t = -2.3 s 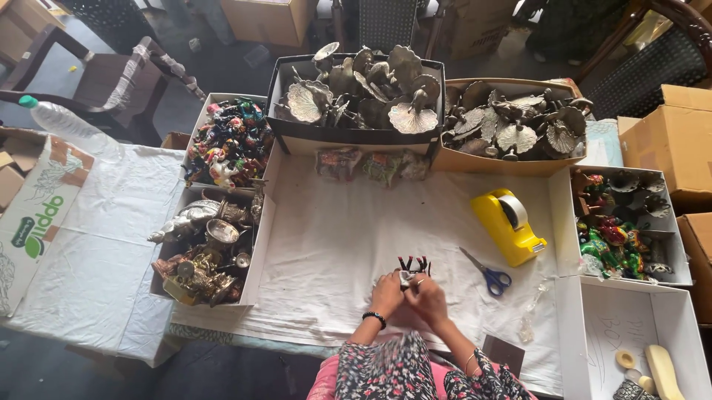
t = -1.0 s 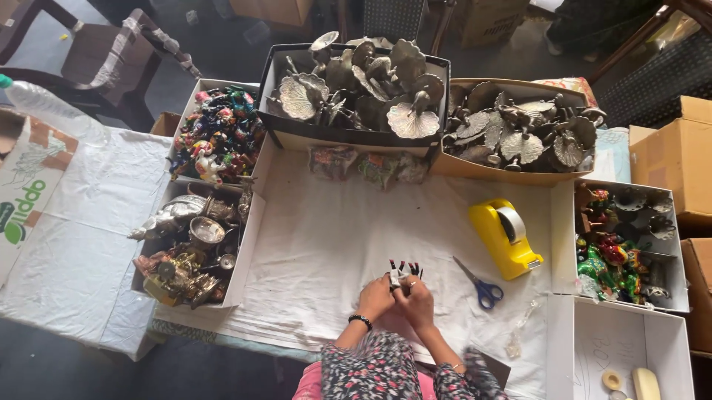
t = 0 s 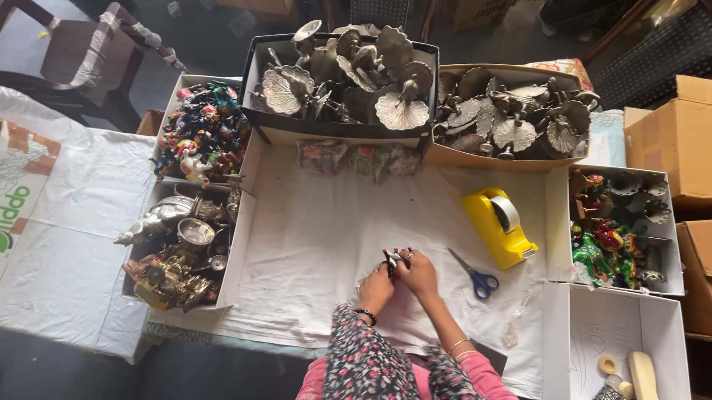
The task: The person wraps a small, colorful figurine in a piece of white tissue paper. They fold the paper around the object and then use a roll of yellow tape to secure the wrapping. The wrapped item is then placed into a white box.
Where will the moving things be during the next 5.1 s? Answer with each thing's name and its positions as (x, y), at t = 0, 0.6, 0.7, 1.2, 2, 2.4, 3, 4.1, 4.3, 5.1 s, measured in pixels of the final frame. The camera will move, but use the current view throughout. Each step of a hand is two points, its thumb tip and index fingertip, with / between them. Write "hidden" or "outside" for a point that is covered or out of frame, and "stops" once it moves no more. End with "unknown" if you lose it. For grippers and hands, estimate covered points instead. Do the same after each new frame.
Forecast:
black and red painted animal figurine: (395, 262) (404, 267) (405, 266) (406, 270) (413, 271) (402, 259) (398, 261) (402, 265) stops
folded white tissue: (393, 259) (408, 269) (403, 263) (415, 284) (418, 289) (410, 242) (394, 255) (404, 273) (410, 273) (418, 273)
left hand: (392, 277)/(386, 267) (395, 278)/(391, 261) (393, 278)/(394, 260) (400, 281)/(393, 265) (398, 276)/(401, 262) (400, 272)/(397, 262) (397, 272)/(395, 267) (393, 273)/(389, 260) (397, 273)/(391, 262) (399, 280)/(394, 266)
right hand: (402, 259)/(401, 252) (409, 275)/(408, 266) (407, 268)/(409, 264) (422, 289)/(425, 286) (422, 297)/(418, 269) (401, 252)/(415, 231) (406, 258)/(401, 246) (404, 277)/(402, 266) (414, 280)/(415, 272) (420, 281)/(426, 274)

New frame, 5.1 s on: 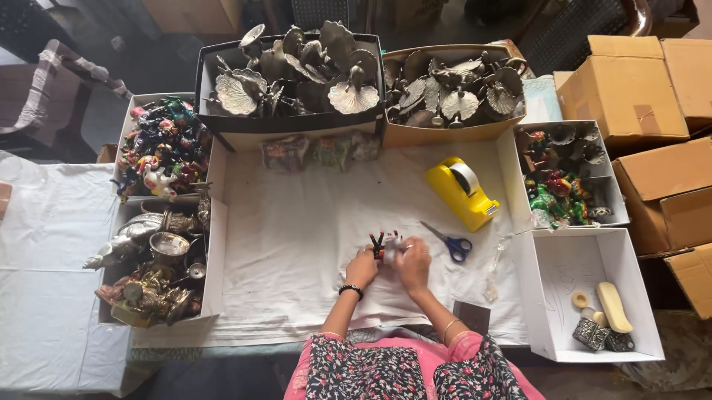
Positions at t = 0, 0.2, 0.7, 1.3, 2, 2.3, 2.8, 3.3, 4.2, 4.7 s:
black and red painted animal figurine: (382, 249) (382, 250) (383, 251) (373, 242) (391, 253) (397, 250) (395, 247) (396, 245) (394, 281) (397, 264)
folded white tissue: (393, 248) (394, 247) (388, 248) (387, 235) (417, 223) (383, 252) (386, 261) (390, 259) (398, 265) (415, 247)
left hand: (378, 261)/(371, 250) (379, 262)/(371, 252) (374, 262)/(370, 253) (379, 257)/(377, 248) (371, 267)/(377, 245) (380, 274)/(379, 265) (380, 272)/(376, 266) (378, 268)/(379, 259) (389, 257)/(398, 272) (388, 250)/(399, 271)
right hand: (396, 254)/(400, 246) (395, 252)/(399, 244) (400, 250)/(399, 244) (395, 250)/(388, 241) (423, 228)/(426, 223) (383, 268)/(379, 258) (387, 264)/(383, 257) (398, 271)/(388, 265) (394, 263)/(393, 258) (427, 241)/(422, 236)

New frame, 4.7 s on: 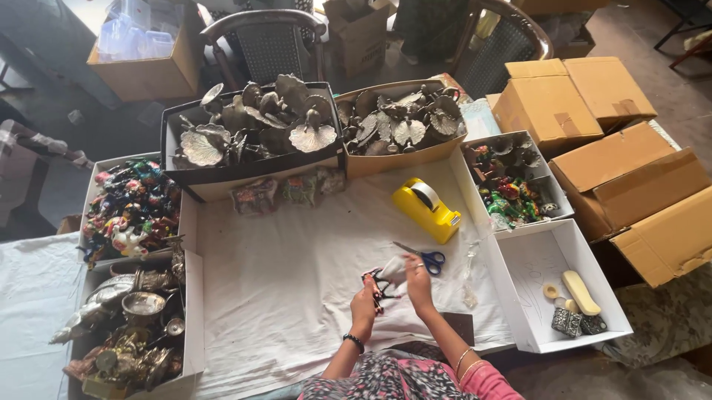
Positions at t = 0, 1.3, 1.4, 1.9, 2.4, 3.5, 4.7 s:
black and red painted animal figurine: (377, 290) (379, 289) (383, 290) (375, 296) (384, 304) (359, 288) (362, 287)
folded white tissue: (392, 270) (388, 288) (383, 282) (409, 272) (390, 274) (352, 281) (357, 278)
left hand: (367, 278)/(380, 296) (368, 277)/(380, 300) (371, 278)/(386, 295) (363, 280)/(378, 299) (383, 293)/(390, 309) (350, 287)/(340, 284) (360, 287)/(348, 266)
right hand: (402, 263)/(396, 259) (401, 283)/(400, 266) (399, 285)/(392, 274) (418, 272)/(423, 257) (398, 273)/(394, 264) (529, 358)/(509, 337) (450, 391)/(435, 376)

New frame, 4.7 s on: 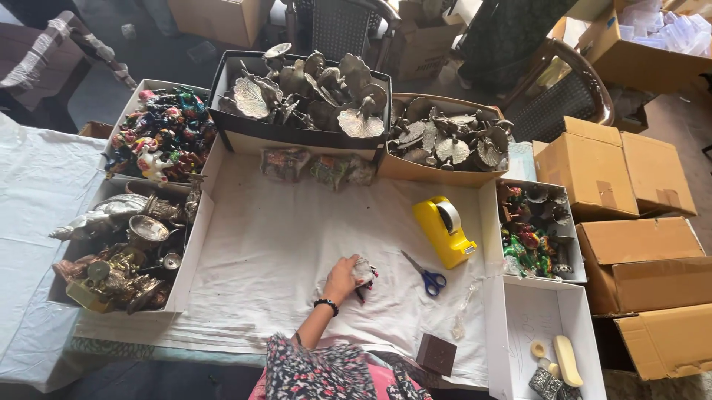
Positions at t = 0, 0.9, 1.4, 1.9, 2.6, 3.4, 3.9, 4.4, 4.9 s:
black and red painted animal figurine: (364, 280) (363, 266) (339, 248) (369, 273) (363, 254) (356, 274) (354, 287) (350, 276) (354, 260)
folded white tissue: (362, 270) (362, 262) (338, 238) (334, 281) (354, 252) (353, 249) (350, 263) (329, 259) (347, 269)
left hand: (362, 279)/(356, 256) (349, 246)/(360, 236) (332, 243)/(355, 235) (324, 267)/(344, 262) (347, 247)/(364, 245) (347, 237)/(340, 224) (344, 253)/(349, 254) (332, 253)/(351, 251) (349, 260)/(373, 260)
right hand: outside/(419, 385) (380, 271)/(372, 253) (340, 258)/(339, 234) (371, 262)/(365, 260) (362, 255)/(365, 254) (360, 259)/(355, 250) (360, 272)/(351, 277) (361, 273)/(349, 260) (361, 263)/(367, 243)

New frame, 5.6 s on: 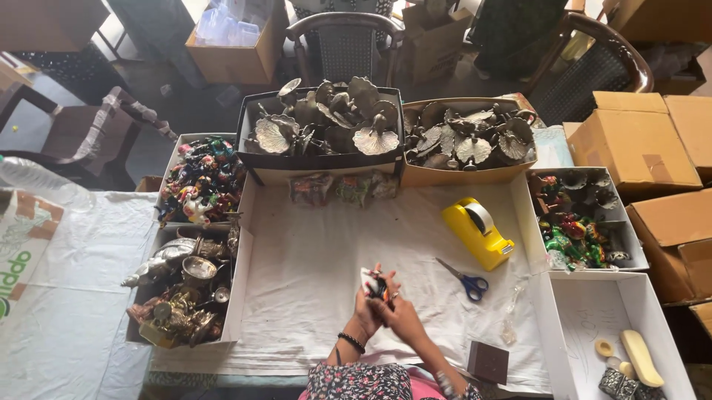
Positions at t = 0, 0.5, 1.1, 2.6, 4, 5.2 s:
black and red painted animal figurine: (380, 289) (407, 272) (378, 280) (398, 289) (435, 276) (398, 301)
folded white tissue: (369, 281) (378, 287) (370, 278) (377, 293) (383, 295) (394, 293)
right hand: (376, 295)/(386, 271) (401, 289)/(412, 274) (383, 292)/(386, 282) (403, 286)/(397, 282) (425, 280)/(439, 270) (401, 295)/(398, 305)

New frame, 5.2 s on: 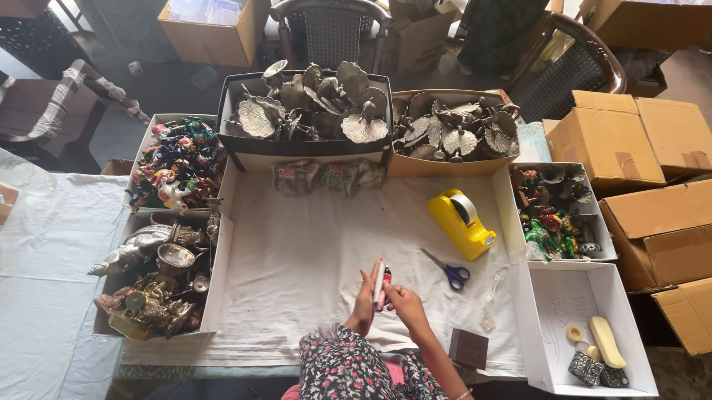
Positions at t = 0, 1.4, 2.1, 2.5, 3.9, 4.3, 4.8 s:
black and red painted animal figurine: (383, 289) (396, 256) (416, 253) (350, 283) (376, 296) (381, 289) (368, 281)
folded white tissue: (378, 281) (364, 291) (369, 292) (348, 276) (362, 275) (368, 280) (364, 270)
left hand: (363, 271)/(380, 259) (351, 269)/(370, 254) (353, 267)/(375, 253) (334, 262)/(353, 243) (347, 257)/(371, 245) (362, 261)/(389, 252) (347, 264)/(366, 247)
right hand: (385, 282)/(382, 293) (397, 276)/(397, 265) (410, 267)/(418, 258) (371, 300)/(368, 283) (389, 282)/(381, 281) (398, 274)/(394, 275) (383, 293)/(383, 284)

